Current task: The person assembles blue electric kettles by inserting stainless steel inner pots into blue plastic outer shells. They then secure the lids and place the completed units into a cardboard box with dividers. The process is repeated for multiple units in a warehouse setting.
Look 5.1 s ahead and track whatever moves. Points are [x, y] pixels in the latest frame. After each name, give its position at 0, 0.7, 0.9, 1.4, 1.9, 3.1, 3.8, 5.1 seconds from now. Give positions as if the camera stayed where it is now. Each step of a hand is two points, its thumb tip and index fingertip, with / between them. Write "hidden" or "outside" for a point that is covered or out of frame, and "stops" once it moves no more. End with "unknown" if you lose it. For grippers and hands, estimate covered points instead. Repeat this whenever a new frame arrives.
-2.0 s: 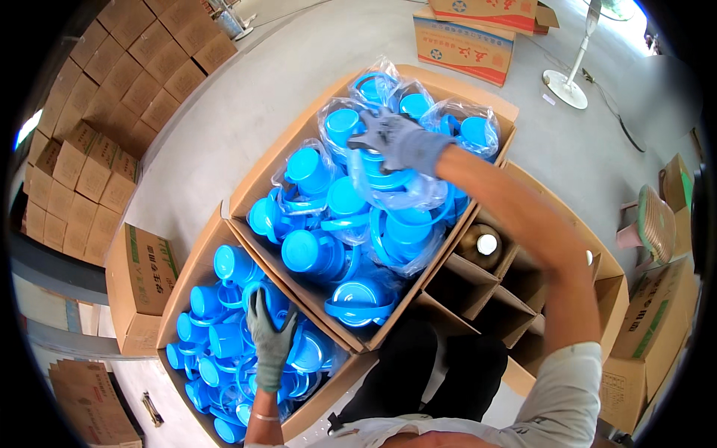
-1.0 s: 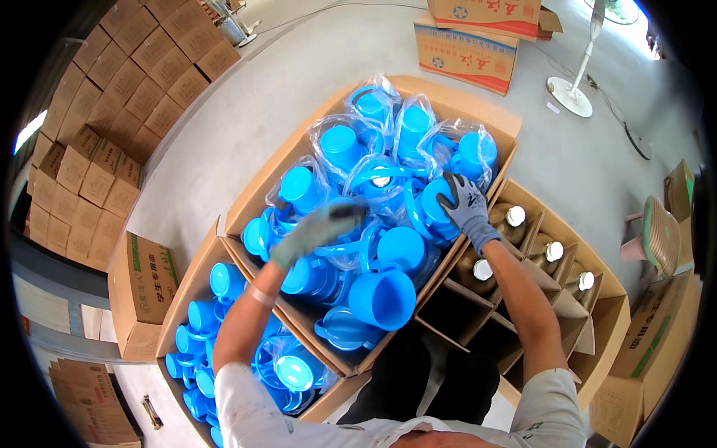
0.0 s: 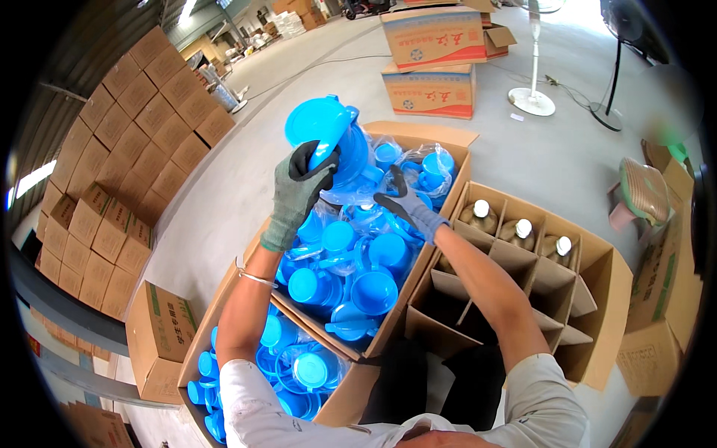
blue thermos shell in plastic bag: [350, 174] [429, 394] [445, 394] [450, 403] [450, 403] [450, 403] [440, 407] [450, 382]
blue plastic cup lid: [319, 128] [455, 303] [481, 351] [539, 242] [386, 193] [364, 204] stops
blue thermos shoulder with spout: [339, 153] [442, 342] [462, 353] [471, 342] [471, 342] [471, 342] [473, 338] [472, 319]
left hand: [331, 163]/[326, 145] [452, 255]/[461, 236] [488, 304]/[495, 292] [461, 281]/[467, 266] [387, 199]/[378, 186] [351, 203]/[351, 193] [478, 354]/[492, 309] [450, 340]/[460, 310]
right hand: [378, 195]/[388, 171] [478, 414]/[533, 330] [480, 397]/[533, 335] [551, 253]/[559, 240] [487, 243]/[487, 218] [493, 284]/[496, 265] [513, 351]/[511, 330] [519, 377]/[524, 358]

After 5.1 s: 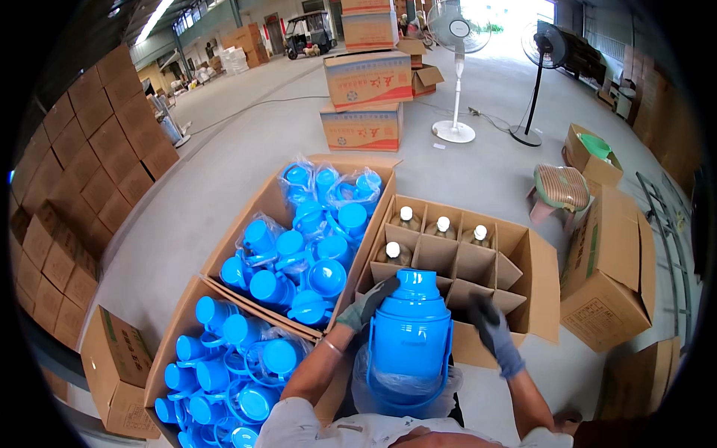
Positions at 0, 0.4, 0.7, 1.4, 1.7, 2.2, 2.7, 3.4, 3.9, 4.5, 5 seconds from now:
blue thermos shell in plastic bag: [409, 353] [412, 354] [425, 357] [422, 359] [417, 360] [421, 367] [423, 366] [400, 371] [394, 360] stops
blue thermos shoulder with spout: [414, 293] [417, 294] [433, 295] [430, 294] [419, 295] [429, 295] [434, 295] [384, 296] [331, 281] [299, 287] [314, 259]
silver thermos liner: [393, 255] [393, 255] [393, 255] [393, 255] [393, 255] [393, 255] [393, 255] [393, 255] [393, 253] [422, 183] [403, 273]
left hand: [397, 287]/[401, 274] [400, 288]/[389, 277] [424, 297]/[411, 284] [425, 295]/[411, 278] [398, 299]/[392, 275] [421, 320]/[401, 284] [423, 335]/[417, 284] [422, 299]/[384, 249] [343, 275]/[351, 273] [308, 294]/[317, 283] [312, 275]/[320, 266]
right hand: [466, 322]/[465, 308] [433, 272]/[420, 264] [436, 275]/[430, 255] [429, 268]/[422, 250] [417, 273]/[417, 253] [428, 268]/[415, 254] [436, 264]/[417, 256] [396, 262]/[372, 262] [392, 261]/[388, 244] [459, 98]/[458, 89] [401, 197]/[400, 182]

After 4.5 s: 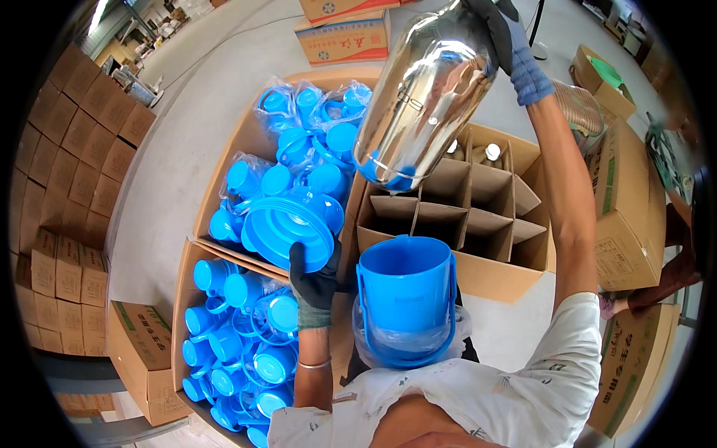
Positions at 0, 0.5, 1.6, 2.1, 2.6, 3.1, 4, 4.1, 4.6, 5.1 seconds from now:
blue thermos shell in plastic bag: [406, 302] [406, 302] [403, 304] [404, 312] [407, 310] [417, 316] [426, 305] [429, 304] [432, 301] [444, 292]
blue thermos shoulder with spout: [291, 231] [302, 203] [400, 225] [399, 233] [401, 235] [408, 246] [444, 243] [447, 240] [450, 245] [455, 253]
silver thermos liner: [426, 99] [409, 214] [400, 195] [396, 205] [396, 204] [402, 215] [449, 207] hidden hidden hidden
left hand: [299, 248]/[308, 230] [300, 226]/[308, 211] [369, 230]/[375, 207] [367, 252]/[372, 226] [374, 250]/[372, 221] [412, 263]/[379, 228] [421, 325]/[428, 304] [408, 310]/[426, 302] [408, 320]/[425, 316] [472, 347]/[466, 315]
right hand: outside [400, 117]/[396, 97] [417, 212]/[412, 184] [404, 238]/[401, 201] [417, 214]/[402, 196] [420, 217]/[394, 204] [444, 211]/[451, 199] [445, 220]/[444, 203] [457, 222]/[438, 202] [458, 224]/[450, 203]

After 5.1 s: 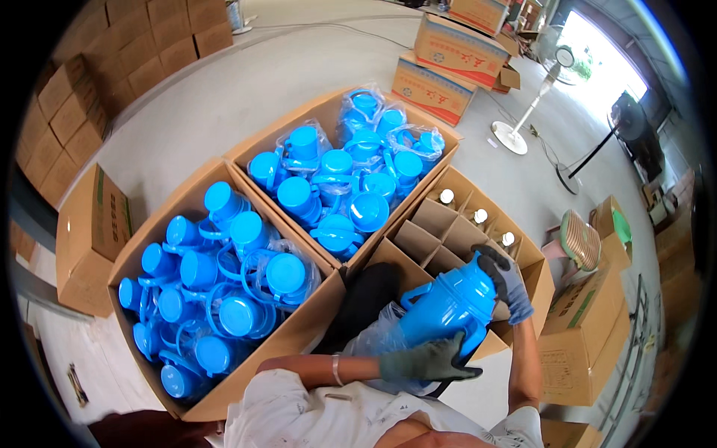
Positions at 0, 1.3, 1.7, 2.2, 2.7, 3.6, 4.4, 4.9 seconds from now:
blue thermos shell in plastic bag: [431, 323] [413, 345] [417, 346] [416, 355] [396, 341] [420, 296] [429, 324] [437, 327]
blue thermos shoulder with spout: [473, 284] [465, 292] [467, 294] [464, 298] [419, 258] [355, 335] [378, 362] [390, 375]
silver thermos liner: hidden hidden [487, 263] [483, 268] [428, 227] hidden hidden hidden
left hand: [464, 359]/[464, 334] [389, 342]/[402, 326] [409, 343]/[420, 339] [410, 328]/[446, 313] [423, 332]/[455, 332] [364, 291]/[360, 272] [371, 354]/[374, 334] [402, 329]/[406, 296]
right hand: [479, 267]/[478, 251] [480, 272]/[473, 257] [482, 276]/[472, 261] [486, 283]/[470, 259] [465, 259]/[467, 235] [498, 279]/[512, 240] [488, 263]/[473, 255] [477, 265]/[481, 264]

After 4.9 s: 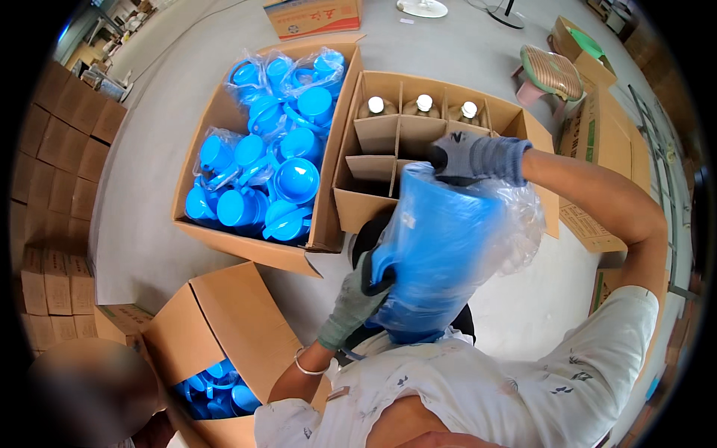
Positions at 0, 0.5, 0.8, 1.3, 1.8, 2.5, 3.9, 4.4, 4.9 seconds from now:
blue thermos shell in plastic bag: [437, 252] [416, 277] [445, 281] [426, 288] [290, 197] [234, 135] [240, 125] stops
blue thermos shoulder with spout: [412, 327] hidden hidden hidden [371, 294] [223, 105] [238, 114] stops
silver thermos liner: hidden hidden hidden hidden hidden [217, 92] [235, 110] stops
blue thermos shell in plastic bag: [322, 80] [322, 80] [322, 80] [322, 80] [322, 80] [322, 80] [360, 79] [421, 278] [398, 276]
blue plastic cup lid: [328, 63] [328, 63] [328, 63] [328, 63] [328, 63] [328, 63] outside [426, 169] [381, 167]
blue thermos shoulder with spout: hidden hidden hidden hidden hidden hidden [377, 3] [422, 216] [389, 214]
left hand: [393, 283]/[377, 247] [375, 275]/[364, 249] [406, 296]/[399, 270] [388, 277]/[382, 247] [292, 223]/[293, 209] [238, 133]/[247, 129] [292, 37]/[280, 19] [381, 202]/[387, 181] [317, 215]/[317, 195]
right hand: [437, 171]/[445, 165] [444, 254]/[440, 235] [488, 211]/[483, 199] [478, 270]/[469, 252] [402, 280]/[390, 214] [221, 109]/[217, 73] outside [445, 178]/[432, 139] [385, 185]/[407, 130]

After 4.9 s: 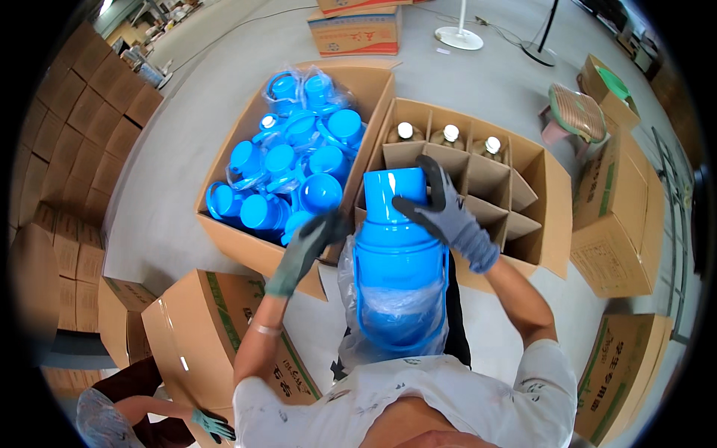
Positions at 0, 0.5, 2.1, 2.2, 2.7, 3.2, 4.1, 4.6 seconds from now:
blue thermos shell in plastic bag: [400, 297] [391, 265] [409, 257] [413, 267] [420, 279] stops
blue plastic cup lid: [395, 194] [389, 183] [264, 122] stops
blue thermos shoulder with spout: [399, 239] [392, 225] [414, 200] [418, 204] [421, 216] [417, 196] [371, 179] [354, 174]
silver thermos liner: [490, 149] [490, 149] [490, 149] [490, 149] [490, 149] [490, 149] [503, 108] [453, 126]
left hand: [332, 232]/[334, 214] [368, 175]/[361, 154] [394, 194]/[385, 165] [401, 199]/[383, 164] [277, 180]/[294, 160] [384, 215]/[384, 196] [368, 198]/[377, 195] [354, 192]/[369, 180]
right hand: [397, 211]/[422, 161] [413, 154]/[411, 134] [419, 173]/[408, 151] [432, 183]/[418, 158] [524, 188]/[509, 166] [442, 181]/[435, 162] [529, 87]/[540, 66] [480, 30]/[471, 14]

